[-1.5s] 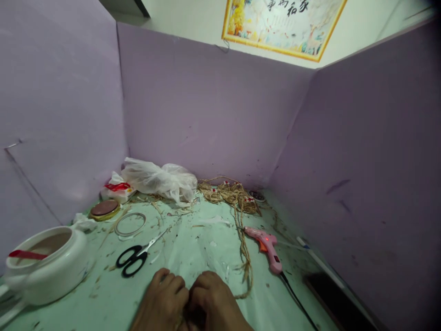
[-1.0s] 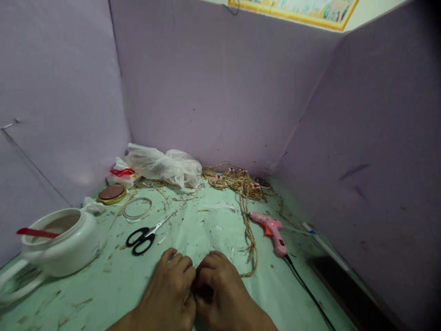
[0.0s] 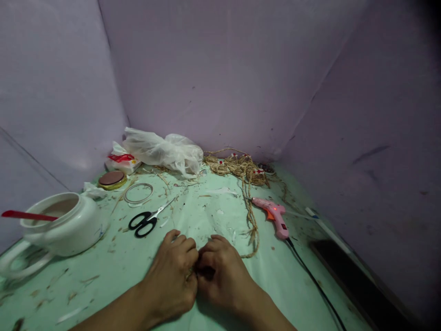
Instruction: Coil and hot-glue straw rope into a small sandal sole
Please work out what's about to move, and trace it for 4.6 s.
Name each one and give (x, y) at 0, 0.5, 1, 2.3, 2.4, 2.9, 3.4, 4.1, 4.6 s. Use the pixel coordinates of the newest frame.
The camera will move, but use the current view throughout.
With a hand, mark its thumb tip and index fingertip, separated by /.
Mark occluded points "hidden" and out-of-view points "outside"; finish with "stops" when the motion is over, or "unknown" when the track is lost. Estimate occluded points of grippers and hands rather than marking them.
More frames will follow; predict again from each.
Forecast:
coiled straw rope sole: (189, 274) (191, 267) stops

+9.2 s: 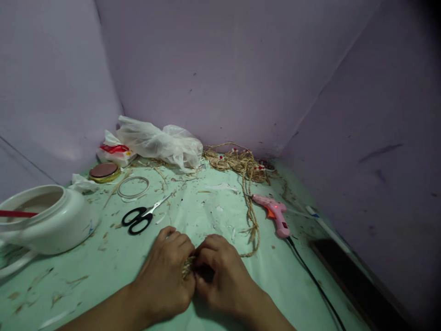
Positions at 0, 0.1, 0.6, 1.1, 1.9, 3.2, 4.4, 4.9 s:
coiled straw rope sole: (187, 267) (187, 266) (187, 267) (187, 267) (187, 267) (187, 267) (199, 268) (202, 263)
right hand: (201, 277)/(202, 279) (201, 278)/(202, 279) (201, 277)/(200, 279) (201, 278)/(199, 279) (201, 278)/(200, 280) (201, 277)/(199, 279) (231, 237)/(230, 232) (221, 261)/(214, 265)

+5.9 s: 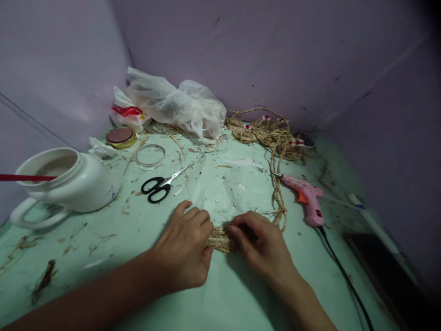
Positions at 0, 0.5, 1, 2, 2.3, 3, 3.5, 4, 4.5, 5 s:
coiled straw rope sole: (217, 239) (217, 234) (209, 231) (209, 234) (211, 234) (218, 229) (208, 212) (201, 204) (197, 201) (197, 204)
left hand: (209, 246)/(214, 240) (208, 245)/(213, 238) (193, 198)/(196, 199) (203, 249)/(209, 245) (202, 249)/(208, 243) (199, 239)/(206, 233) (198, 210)/(214, 211) (192, 200)/(210, 204) (186, 201)/(205, 201) (183, 205)/(205, 204)
right hand: (233, 225)/(231, 230) (243, 221)/(240, 227) (259, 215)/(249, 220) (223, 249)/(207, 243) (222, 245)/(205, 244) (280, 218)/(280, 221) (251, 218)/(244, 218) (205, 256)/(214, 211) (187, 289)/(190, 233) (233, 225)/(241, 204)

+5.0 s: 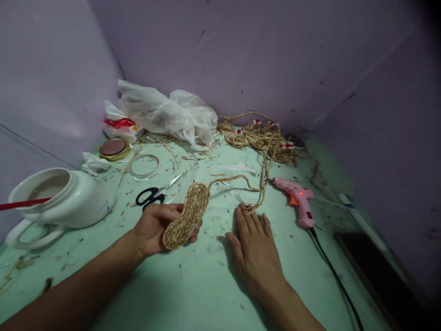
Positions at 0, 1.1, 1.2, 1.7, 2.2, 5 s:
coiled straw rope sole: (188, 217) (195, 229) (203, 231) (205, 244) (200, 222) (200, 213)
left hand: (176, 218)/(198, 214) (189, 236)/(199, 229) (191, 243)/(199, 232) (191, 248)/(198, 240) (202, 227)/(203, 220) (196, 218)/(196, 208)
right hand: (227, 232)/(235, 210) (260, 243)/(255, 243) (264, 240)/(261, 239) (272, 229)/(266, 223) (294, 209)/(299, 209) unknown

